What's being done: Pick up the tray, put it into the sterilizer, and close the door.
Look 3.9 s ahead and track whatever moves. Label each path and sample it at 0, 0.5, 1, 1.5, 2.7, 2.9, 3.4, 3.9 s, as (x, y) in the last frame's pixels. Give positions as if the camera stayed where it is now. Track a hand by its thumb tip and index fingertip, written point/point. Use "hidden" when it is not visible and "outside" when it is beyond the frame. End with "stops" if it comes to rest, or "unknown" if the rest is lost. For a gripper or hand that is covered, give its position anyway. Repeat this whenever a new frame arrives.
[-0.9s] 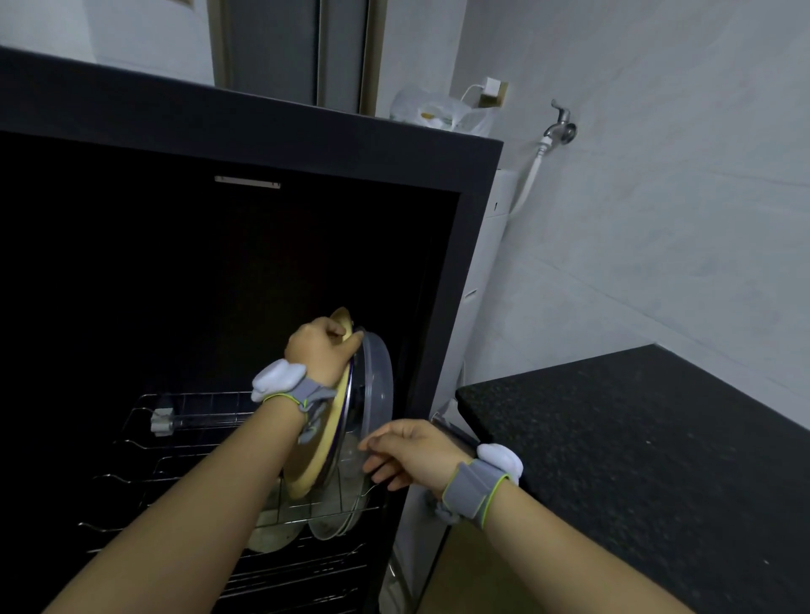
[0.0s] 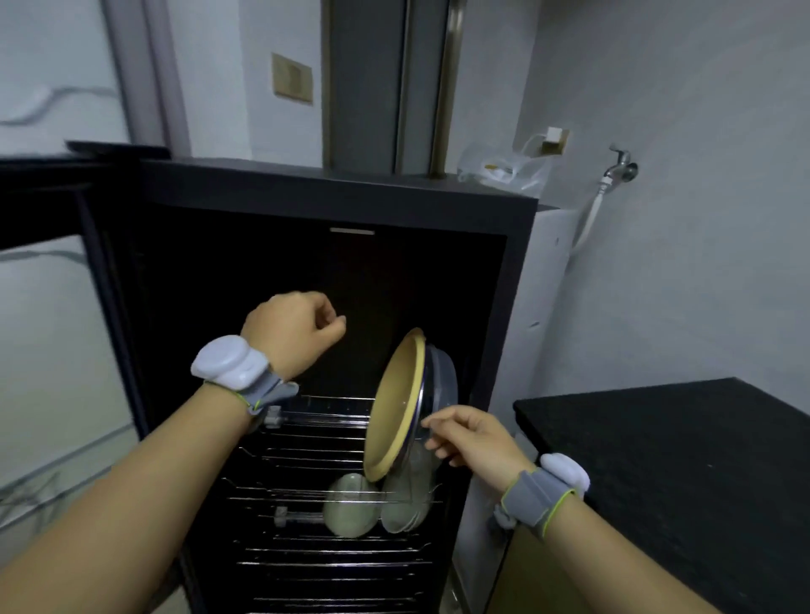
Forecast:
black-framed glass sterilizer door: (57, 380) outside outside outside outside outside (271, 585) (325, 433)
left hand: (344, 312)/(334, 319) (123, 214)/(101, 202) (61, 185)/(2, 159) (65, 250)/(1, 260) unknown
right hand: (426, 418)/(417, 425) (399, 462)/(385, 470) (409, 459)/(390, 474) (378, 514)/(355, 540) (391, 457)/(355, 466) (346, 416)/(319, 395) (514, 231)/(482, 255) (544, 225)/(531, 216)

